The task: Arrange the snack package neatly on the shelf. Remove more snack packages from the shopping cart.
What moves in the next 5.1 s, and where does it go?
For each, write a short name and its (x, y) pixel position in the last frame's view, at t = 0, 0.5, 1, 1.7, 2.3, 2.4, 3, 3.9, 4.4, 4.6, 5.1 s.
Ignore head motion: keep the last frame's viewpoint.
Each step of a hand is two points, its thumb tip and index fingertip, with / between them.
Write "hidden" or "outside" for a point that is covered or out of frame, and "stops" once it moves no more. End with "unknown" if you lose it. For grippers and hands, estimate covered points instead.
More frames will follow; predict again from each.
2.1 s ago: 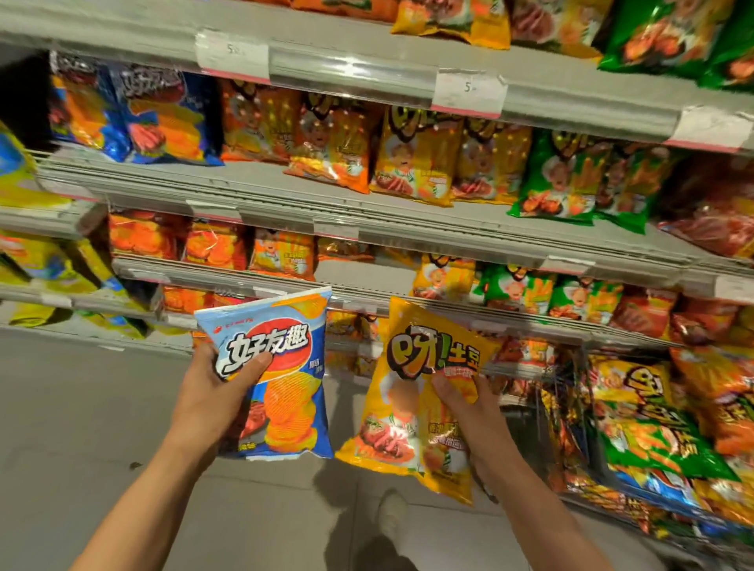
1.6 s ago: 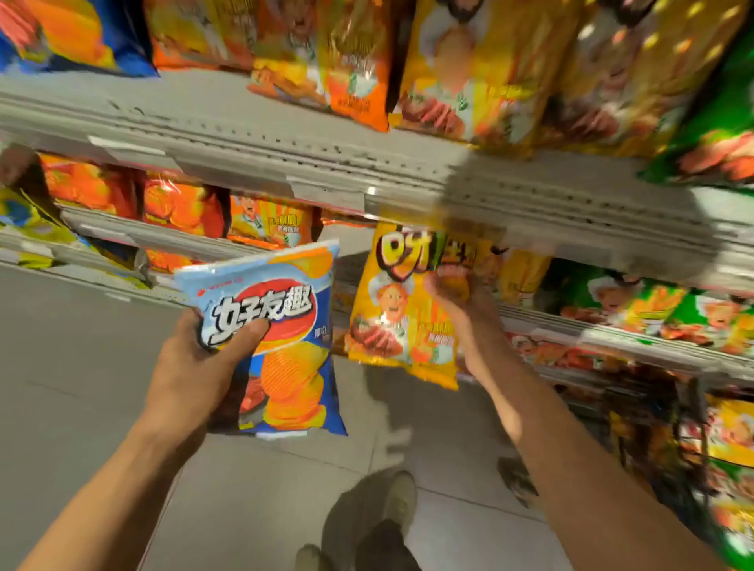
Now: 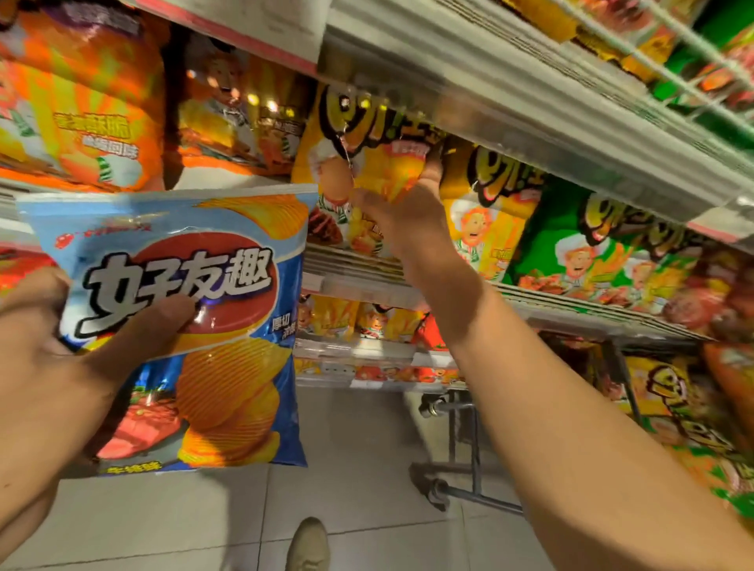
yellow potato stick bag: (365, 171) (364, 173) (339, 149) (339, 149) hidden hidden hidden hidden hidden hidden hidden
right hand: (357, 186)/(402, 176) (367, 219)/(416, 175) (337, 284)/(356, 229) unknown

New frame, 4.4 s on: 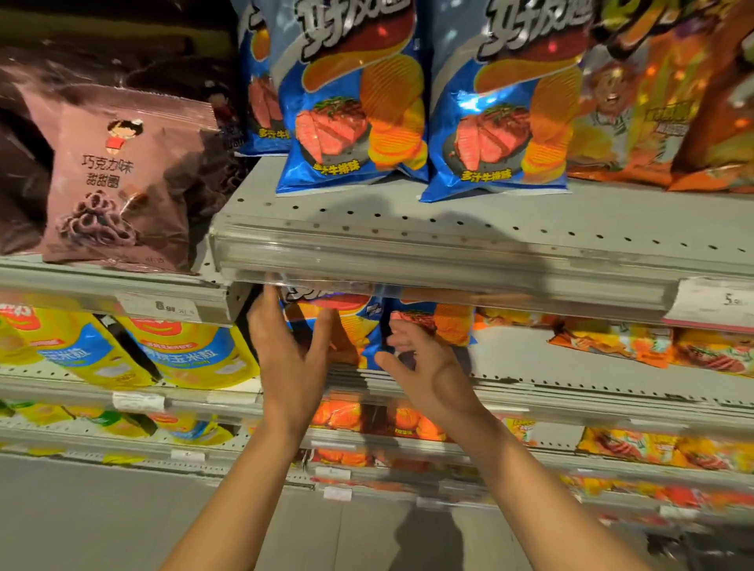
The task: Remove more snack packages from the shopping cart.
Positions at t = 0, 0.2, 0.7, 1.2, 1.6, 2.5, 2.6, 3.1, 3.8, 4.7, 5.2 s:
left hand: (325, 311)/(283, 286) (401, 345)/(359, 301) outside outside outside outside outside outside outside outside outside
right hand: (377, 354)/(383, 320) (495, 375)/(501, 341) outside outside outside outside outside outside outside outside outside

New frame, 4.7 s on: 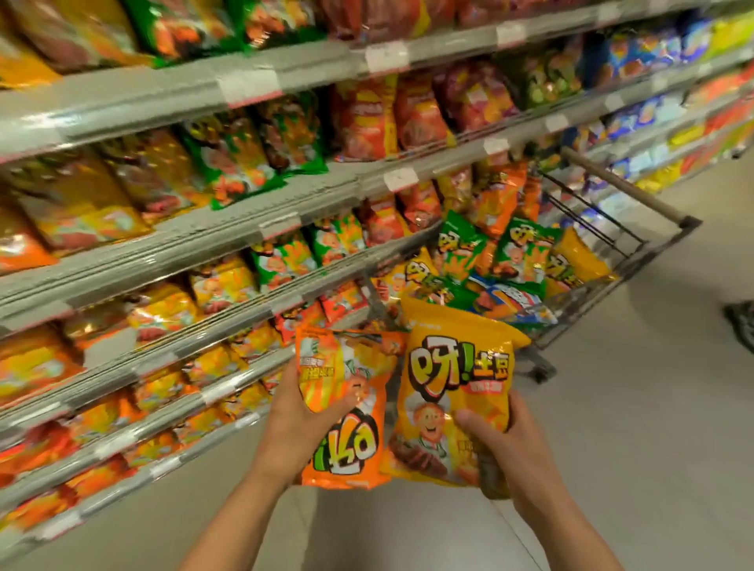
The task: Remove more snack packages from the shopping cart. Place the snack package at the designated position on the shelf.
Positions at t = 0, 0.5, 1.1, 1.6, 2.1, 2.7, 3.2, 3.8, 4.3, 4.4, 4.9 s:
orange potato stick bag: (344, 406) outside outside outside outside outside outside (44, 280) (57, 231) (75, 237) (45, 226)
yellow potato stick bag: (454, 394) (152, 460) (61, 456) (110, 308) (172, 187) (179, 195) (166, 193) stops
left hand: (350, 399)/(321, 356) (5, 516)/outside outside (7, 361)/outside outside outside (11, 303)/outside (74, 298)/(57, 238) (63, 230)/(82, 185) (68, 237)/(19, 187) (12, 287)/(1, 275)
right hand: (448, 416)/(467, 387) (140, 492)/(182, 439) (46, 474)/(91, 432) (109, 303)/(133, 286) (167, 173)/(173, 157) (172, 186)/(180, 183) (174, 181)/(195, 178) (120, 195)/(124, 202) (79, 217)/(93, 234) (91, 242)/(105, 243) (56, 230)/(91, 219)

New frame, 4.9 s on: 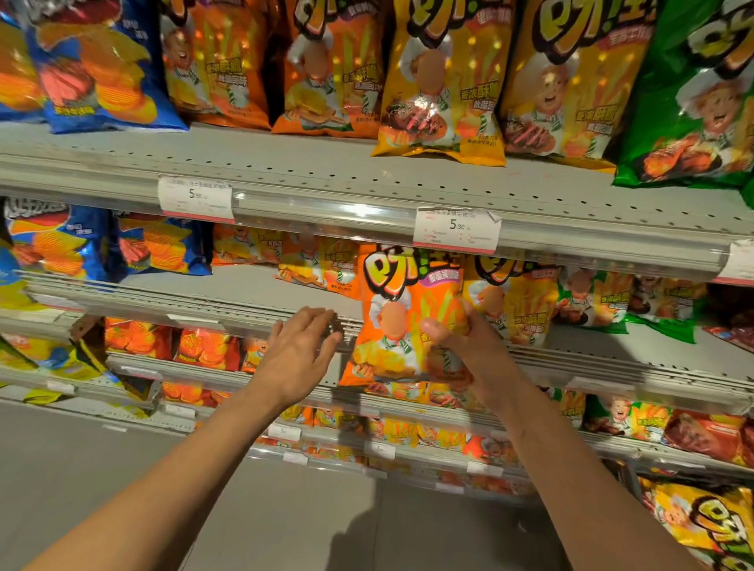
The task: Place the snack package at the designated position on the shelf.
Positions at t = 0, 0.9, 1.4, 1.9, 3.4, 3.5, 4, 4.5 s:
orange potato stick bag: (410, 316) (263, 437) (304, 372) (310, 359) (351, 383) stops
left hand: (335, 332)/(329, 307) (254, 423)/(263, 398) (297, 400)/(297, 374) (304, 398)/(294, 366) (465, 494)/(457, 453) (540, 527)/(532, 485) outside/(751, 529) (703, 537)/(690, 486)
right hand: (417, 325)/(429, 299) (292, 476)/(325, 434) (342, 360)/(346, 349) (337, 353)/(345, 334) (494, 530)/(538, 493) outside/(631, 552) outside outside

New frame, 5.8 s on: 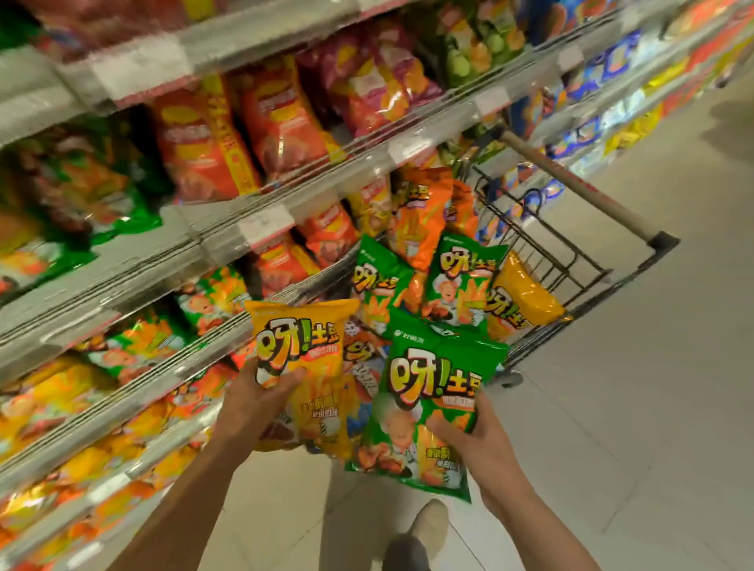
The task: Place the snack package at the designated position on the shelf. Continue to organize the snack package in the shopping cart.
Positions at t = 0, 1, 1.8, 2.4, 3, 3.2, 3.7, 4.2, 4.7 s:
yellow potato stick bag: (300, 374) outside outside outside outside outside outside outside outside
green potato stick bag: (426, 406) outside (101, 229) (142, 222) (143, 224) (130, 220) (137, 214) stops
left hand: (305, 367)/(286, 362) outside outside outside outside outside outside outside outside
right hand: (429, 422)/(444, 389) outside (92, 219)/(107, 196) (125, 205)/(145, 187) (126, 208)/(145, 193) (126, 196)/(148, 167) outside outside outside

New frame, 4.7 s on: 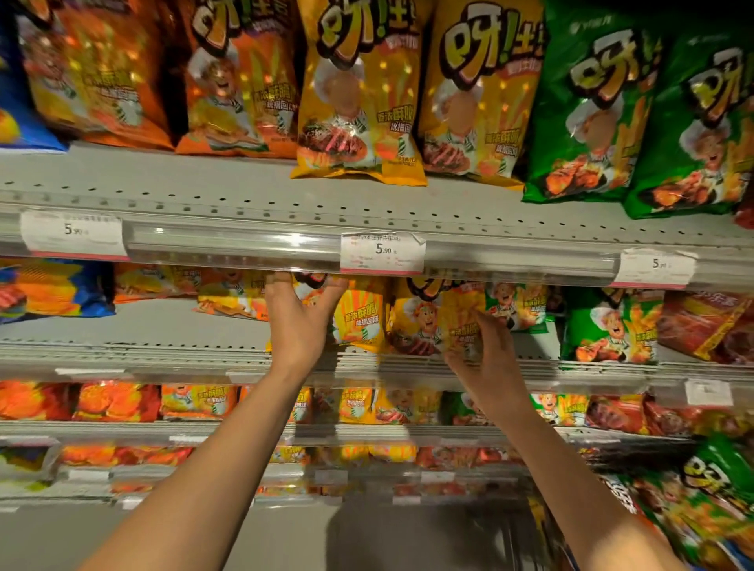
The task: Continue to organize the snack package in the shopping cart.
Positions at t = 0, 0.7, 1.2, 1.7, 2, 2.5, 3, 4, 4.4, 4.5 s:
left hand: (345, 284)/(324, 280) (338, 279)/(328, 293) (360, 335)/(350, 299) (422, 366)/(409, 323) (535, 418)/(534, 390) (712, 499)/(705, 469) outside/(746, 438) outside outside outside
right hand: (445, 354)/(470, 314) (367, 343)/(361, 299) (433, 319)/(458, 281) (463, 356)/(477, 316) (575, 442)/(598, 403) outside outside outside outside outside

